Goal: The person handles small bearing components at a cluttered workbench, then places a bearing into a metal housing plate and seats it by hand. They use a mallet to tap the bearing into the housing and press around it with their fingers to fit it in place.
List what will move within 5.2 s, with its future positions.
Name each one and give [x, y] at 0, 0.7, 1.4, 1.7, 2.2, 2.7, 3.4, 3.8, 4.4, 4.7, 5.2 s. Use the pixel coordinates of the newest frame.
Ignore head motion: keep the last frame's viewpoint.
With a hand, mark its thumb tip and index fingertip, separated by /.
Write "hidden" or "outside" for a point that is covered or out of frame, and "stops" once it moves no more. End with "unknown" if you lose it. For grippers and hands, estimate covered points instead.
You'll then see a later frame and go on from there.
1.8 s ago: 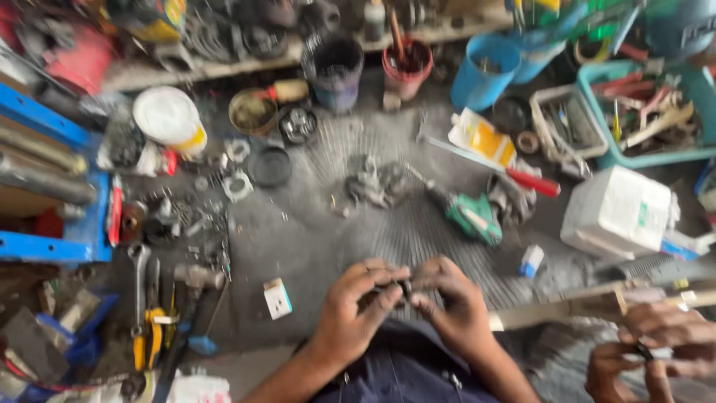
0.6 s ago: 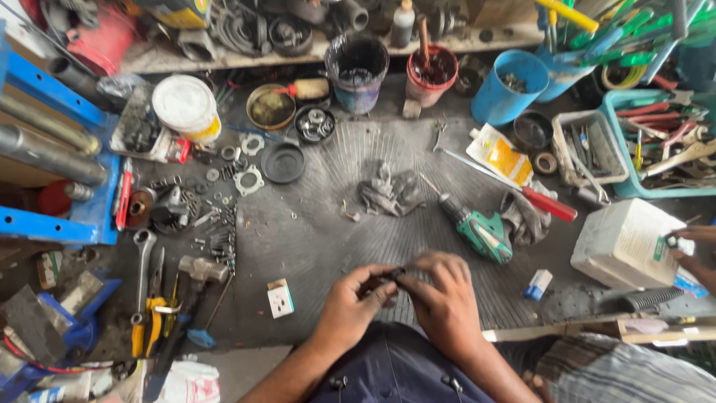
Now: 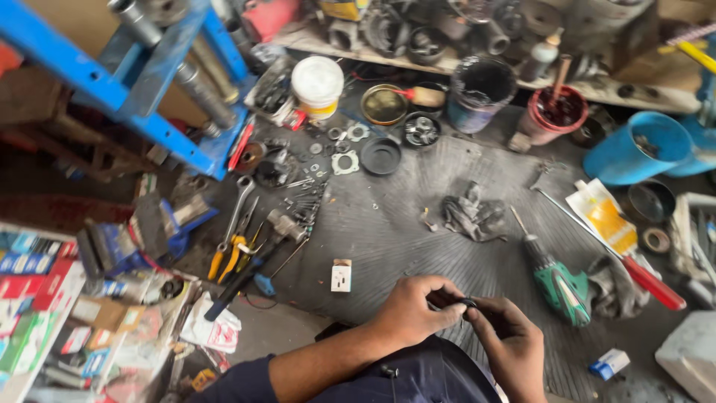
small black ring seal: [468, 303] [462, 305] [367, 282] [349, 269] [300, 286] [304, 279] [336, 280] [382, 315] [372, 329] [373, 319] [377, 307]
small white and teal box: [341, 275] [341, 275] [341, 275] [341, 275] [310, 258] [312, 263] [264, 205] stops
left hand: [460, 308]/[459, 298] [454, 306]/[462, 297] [378, 282]/[375, 276] [349, 273]/[350, 266] [308, 292]/[305, 278] [301, 282]/[301, 273] [343, 290]/[341, 284] [369, 314]/[380, 317] [365, 322]/[374, 330] [365, 312]/[374, 319] [368, 313]/[376, 305]
right hand: [472, 313]/[473, 303] [472, 313]/[462, 301] [426, 320]/[423, 311] [419, 322]/[423, 312] [445, 353]/[447, 343] [439, 356]/[441, 348] outside [481, 388]/[496, 375] [361, 345]/[380, 320] [364, 336]/[378, 308] [375, 323]/[384, 305]

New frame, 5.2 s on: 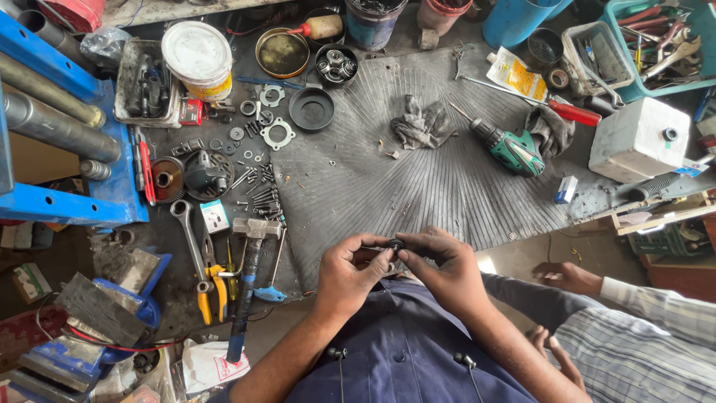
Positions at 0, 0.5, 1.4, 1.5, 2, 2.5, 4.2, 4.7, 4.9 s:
small black ring seal: [394, 244] [405, 252] [393, 258] [386, 256] [392, 248] [400, 239] [435, 220] [453, 226] [460, 224]
left hand: [390, 254]/[391, 244] [399, 256]/[400, 249] [391, 266]/[388, 259] [384, 264]/[383, 257] [402, 269]/[397, 264] [401, 248]/[403, 242] [440, 223]/[440, 213] [456, 227]/[454, 217] [463, 225]/[461, 215]
right hand: [401, 257]/[398, 239] [418, 250]/[407, 247] [490, 301]/[562, 205] [561, 297]/[684, 233] outside unknown

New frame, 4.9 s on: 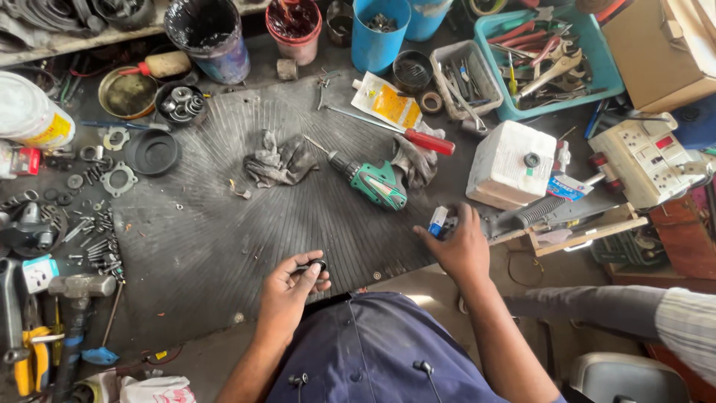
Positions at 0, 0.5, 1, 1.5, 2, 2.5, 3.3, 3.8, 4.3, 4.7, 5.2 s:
small black ring seal: [317, 265] [332, 266] [352, 260] [353, 269] hidden hidden [339, 283] [359, 260] [363, 265] [323, 276] [224, 273]
round black housing: hidden hidden hidden hidden hidden hidden outside outside outside [577, 299] [362, 263]
left hand: [317, 267]/[320, 255] [329, 268]/[329, 254] [340, 262]/[345, 251] [348, 273]/[348, 263] [335, 272]/[343, 258] [339, 281]/[351, 275] [335, 282]/[341, 275] [355, 262]/[355, 255] [361, 265]/[358, 259] [322, 277]/[323, 268] [225, 274]/[227, 262]
right hand: [425, 229]/[448, 215] [427, 234]/[433, 220] [356, 275]/[353, 248] [359, 283]/[354, 259] [363, 288]/[354, 270] [364, 307]/[356, 289] [610, 309]/[637, 296] outside outside [670, 272]/[699, 279] [401, 291]/[406, 267]

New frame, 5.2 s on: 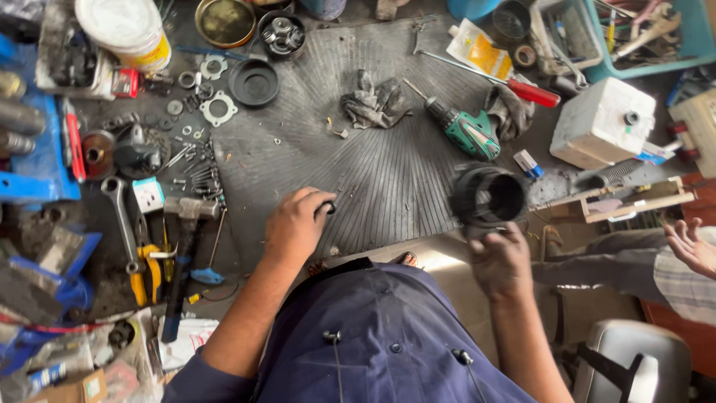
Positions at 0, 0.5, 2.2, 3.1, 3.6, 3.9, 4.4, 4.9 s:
small black ring seal: [328, 207] hidden [312, 215] [396, 204] [442, 188] [471, 178] [519, 161] [519, 161]
round black housing: [489, 199] [433, 215] hidden hidden hidden hidden hidden hidden
small blue and white box: [528, 165] [528, 165] [528, 165] [528, 165] [528, 165] [528, 165] [534, 161] [544, 159]
left hand: [329, 209]/[331, 197] [362, 211]/[361, 196] [324, 215]/[318, 197] [413, 203]/[411, 194] [434, 207]/[437, 192] [410, 203]/[410, 196] [406, 202]/[406, 197] [428, 196]/[491, 223]
right hand: [494, 236]/[498, 215] [445, 256]/[442, 227] outside [511, 183]/[520, 167] [491, 191]/[494, 182] [522, 170]/[524, 164] [535, 168]/[547, 157] [533, 147]/[539, 139]

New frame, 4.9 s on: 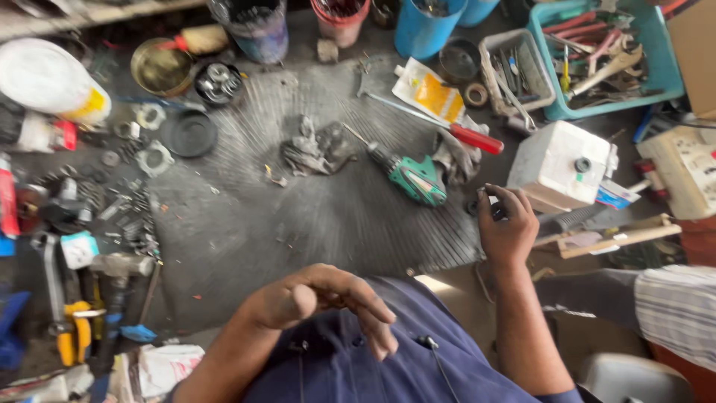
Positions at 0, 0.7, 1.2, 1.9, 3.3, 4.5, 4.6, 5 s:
small white and teal box: [78, 249] [78, 249] [78, 249] [78, 249] [78, 249] hidden hidden [30, 340]
grey-white stained rag: [456, 158] [492, 185] [322, 231] [347, 224] [274, 276] [277, 240] [260, 251] [251, 268]
left hand: [290, 300]/[372, 321] [310, 256]/[325, 239] [277, 231]/[316, 217] [305, 236]/[301, 235] [211, 344]/[233, 317] [71, 330]/[66, 311] [91, 314]/[89, 315] [29, 351]/[17, 346]
right hand: [481, 194]/[487, 186] [501, 219]/[520, 204] [396, 278]/[355, 239] [388, 234]/[385, 231] [260, 276]/[275, 269] [255, 260]/[269, 223] [255, 269]/[256, 237] [250, 276]/[254, 270]

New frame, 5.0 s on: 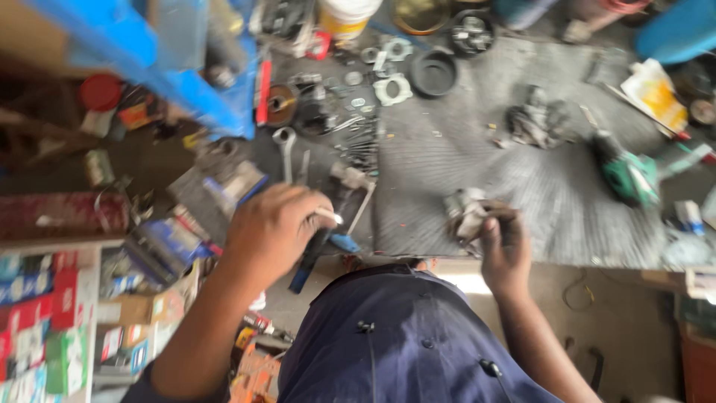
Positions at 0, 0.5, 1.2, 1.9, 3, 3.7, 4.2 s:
small white and teal box: [326, 215] [471, 241] [670, 168] hidden hidden hidden hidden
grey-white stained rag: [470, 214] [482, 261] [585, 219] [526, 217] [501, 205] [579, 221] [612, 244]
hammer with black and blue handle: [329, 218] [329, 218] [329, 218] [329, 218] [341, 223] [496, 243] [649, 194]
left hand: [329, 224]/[322, 216] [488, 234]/[490, 236] [633, 220]/[608, 167] [496, 228]/[497, 212] [344, 269]/[331, 270] [485, 266]/[482, 249] [648, 169]/[678, 167]
right hand: [486, 219]/[484, 216] [499, 270]/[504, 242] [693, 211]/[682, 195] [684, 145]/[688, 131] [544, 191]/[550, 192] [622, 217]/[613, 208] [626, 252]/[615, 241]

